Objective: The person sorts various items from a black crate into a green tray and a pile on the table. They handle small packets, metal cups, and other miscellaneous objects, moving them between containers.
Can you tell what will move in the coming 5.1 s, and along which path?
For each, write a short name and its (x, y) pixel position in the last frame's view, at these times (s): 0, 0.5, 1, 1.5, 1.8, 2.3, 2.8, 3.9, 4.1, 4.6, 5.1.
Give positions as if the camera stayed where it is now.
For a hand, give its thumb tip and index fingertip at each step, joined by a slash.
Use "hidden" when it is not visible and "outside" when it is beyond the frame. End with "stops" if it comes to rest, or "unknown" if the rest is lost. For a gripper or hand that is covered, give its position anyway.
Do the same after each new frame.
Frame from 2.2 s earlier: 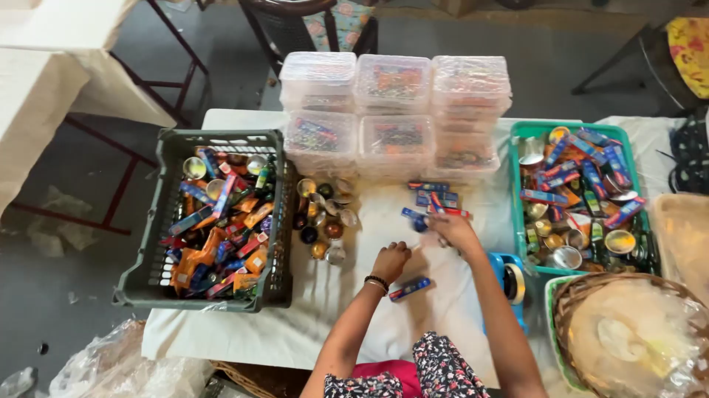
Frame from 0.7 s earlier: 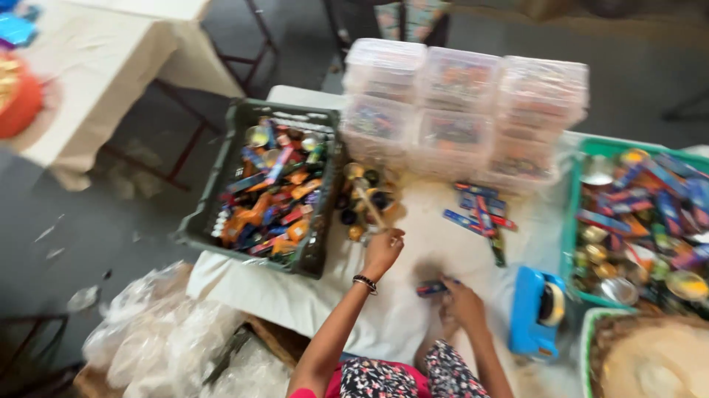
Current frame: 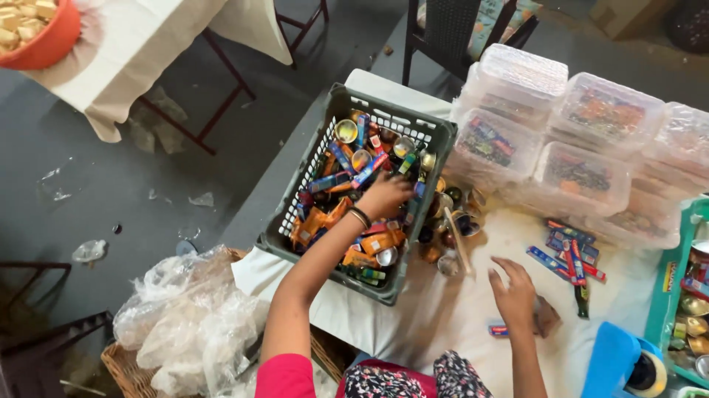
small shiny metal cup: (403, 147) (403, 148) (443, 179) hidden hidden hidden hidden hidden hidden hidden hidden
left hand: (399, 205)/(414, 194) (395, 219)/(406, 205) (410, 150)/(409, 150) (399, 153)/(395, 149) (457, 203)/(467, 182) (436, 157)/(441, 156) (423, 176)/(421, 162) (353, 147)/(345, 124) (353, 144)/(348, 129) (436, 236)/(436, 231) (464, 239)/(467, 232)
right hand: (491, 270)/(494, 257) (414, 156)/(413, 155) (431, 186)/(430, 170) (378, 257)/(378, 251) (391, 267)/(397, 264) (372, 260)/(373, 260) (384, 270)/(395, 255) (407, 171)/(407, 159) (411, 169)/(412, 164) (414, 166)/(413, 165) (434, 171)/(437, 148)

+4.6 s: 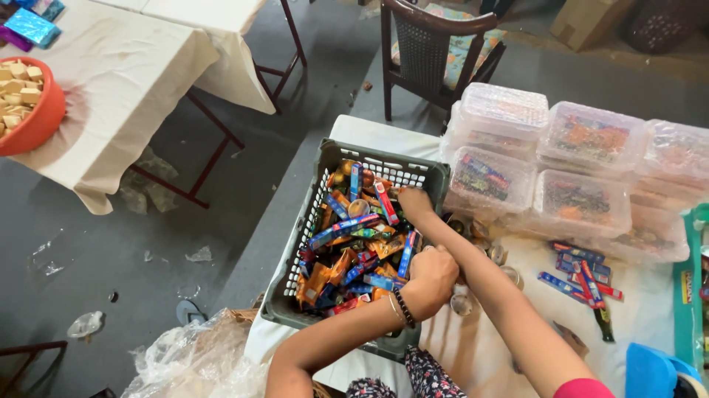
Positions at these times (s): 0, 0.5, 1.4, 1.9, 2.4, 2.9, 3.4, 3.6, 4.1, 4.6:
dark metal cup with silver rim: hidden hidden hidden hidden (365, 219) (477, 255) hidden hidden hidden hidden
brass-toned metal cup: hidden hidden hidden hidden hidden hidden hidden (474, 260) (466, 245) hidden
left hand: (444, 276)/(443, 270) (473, 277)/(475, 269) (346, 210)/(352, 205) (344, 192)/(340, 187) (355, 198)/(348, 194) (383, 200)/(382, 201) (505, 265)/(509, 241) (407, 203)/(409, 195) (362, 195)/(344, 182) (367, 201)/(357, 187)
right hand: (409, 201)/(407, 200) (434, 212)/(434, 189) (349, 222)/(342, 197) (370, 239)/(360, 234) (375, 225)/(378, 209) (469, 258)/(476, 241) (503, 246)/(486, 238) (492, 258)/(482, 252) (475, 226)/(481, 210) (351, 189)/(339, 184)

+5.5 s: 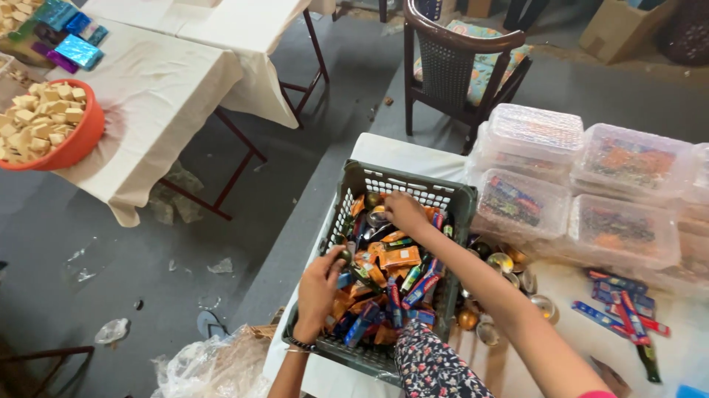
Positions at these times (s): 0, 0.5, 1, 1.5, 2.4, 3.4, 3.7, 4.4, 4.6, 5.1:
handful of small metal cups: hidden hidden hidden hidden (377, 239) (535, 314) (516, 289) hidden hidden hidden
left hand: (345, 262)/(345, 249) (527, 292)/(523, 272) (411, 228)/(418, 212) (380, 240)/(379, 226) (372, 248)/(372, 235) (551, 334)/(531, 298) (396, 240)/(395, 228) (390, 252)/(389, 252) (389, 261)/(391, 261) (389, 245)/(374, 232)
right hand: (386, 213)/(387, 209) (535, 276)/(517, 263) (508, 270)/(515, 250) (393, 258)/(397, 234) (386, 241)/(380, 231) (550, 300)/(536, 285) (557, 294)/(544, 280) (389, 214)/(387, 210) (385, 209)/(377, 198) (465, 230)/(458, 215)

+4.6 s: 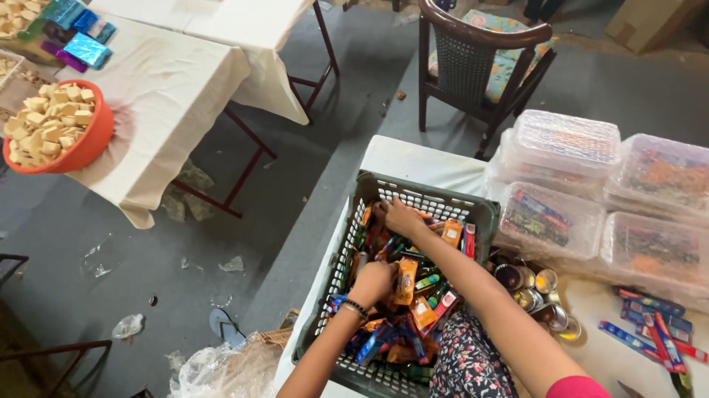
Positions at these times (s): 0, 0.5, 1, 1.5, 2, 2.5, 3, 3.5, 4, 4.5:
silver-lined metal cup: hidden (468, 241) (540, 320) (539, 321) hidden hidden hidden hidden hidden hidden
blue metal cup with silver inside: hidden hidden (374, 248) (440, 261) (509, 274) hidden hidden hidden hidden hidden
left hand: (390, 272)/(393, 271) (391, 255)/(375, 241) (451, 293)/(443, 277) (398, 244)/(395, 233) (409, 231)/(399, 232) (434, 370)/(425, 345) (353, 305)/(348, 300) (433, 328)/(420, 305) (424, 343)/(436, 302) (416, 286)/(421, 269)
right hand: (387, 216)/(379, 204) (472, 248)/(464, 230) (559, 325)/(555, 312) (551, 325)/(565, 304) (522, 290)/(520, 274) (397, 289)/(387, 276) (354, 284)/(349, 280) (498, 301)/(485, 284) (546, 319)/(530, 305) (541, 323)/(537, 302)

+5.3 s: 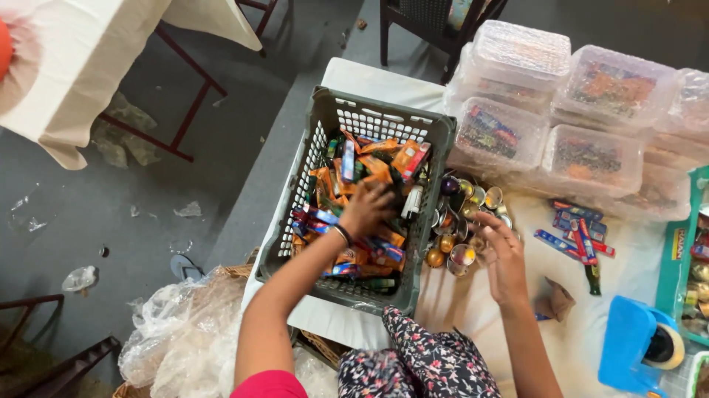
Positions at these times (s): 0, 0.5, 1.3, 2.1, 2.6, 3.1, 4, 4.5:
small blue toothpaste box: (542, 316) (542, 316) (542, 316) (542, 316) (542, 316) (536, 316) (530, 317) (460, 281)
bunch of blue and red toothpaste boxes: (576, 231) (576, 231) (576, 231) (576, 231) (576, 231) (576, 231) (576, 231) (556, 237)
left hand: (386, 229)/(399, 213) (361, 184)/(365, 177) (364, 166)/(375, 148) (358, 168)/(363, 156) (384, 254)/(382, 252) (608, 378)/(546, 291) (513, 332)/(516, 291) (520, 312)/(529, 308)
right hand: (489, 231)/(481, 216) (492, 235)/(484, 223) (358, 246)/(360, 216) (399, 206)/(384, 175) (497, 232)/(490, 213) (543, 249)/(538, 240) (566, 278)/(570, 267) (534, 273)/(537, 227)

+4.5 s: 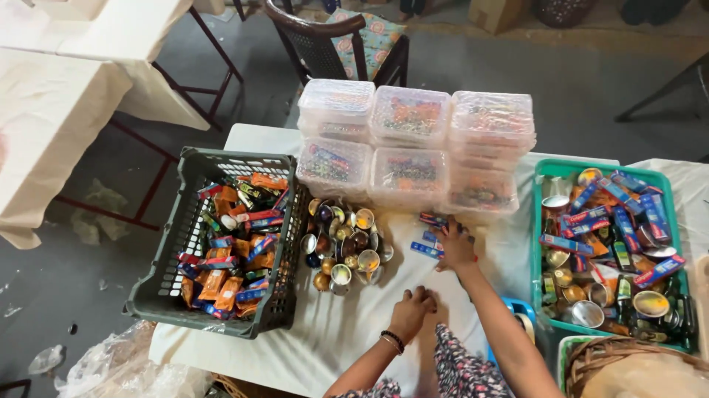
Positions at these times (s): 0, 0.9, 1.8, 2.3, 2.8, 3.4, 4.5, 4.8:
small blue toothpaste box: (347, 284) (220, 239) hidden hidden hidden hidden hidden hidden
bunch of blue and red toothpaste boxes: (436, 234) (327, 224) (231, 247) (231, 247) hidden hidden hidden hidden
dark green sachet: (460, 265) (460, 265) (434, 307) hidden hidden hidden hidden hidden
handful of blue and red toothpaste boxes: hidden hidden hidden hidden (558, 204) (568, 203) (480, 205) (308, 220)
small handful of toothpaste boxes: hidden hidden hidden hidden (620, 188) (628, 194) (603, 220) (433, 235)
left hand: (426, 310)/(434, 305) (196, 240)/(202, 232) (210, 257)/(225, 247) (192, 239)/(223, 233) unknown
right hand: (439, 272)/(432, 229) (339, 223)/(336, 220) (432, 319)/(442, 301) (307, 274)/(304, 250) (554, 251)/(556, 235) (586, 223)/(620, 188) (617, 210)/(591, 206) (445, 221)/(425, 225)

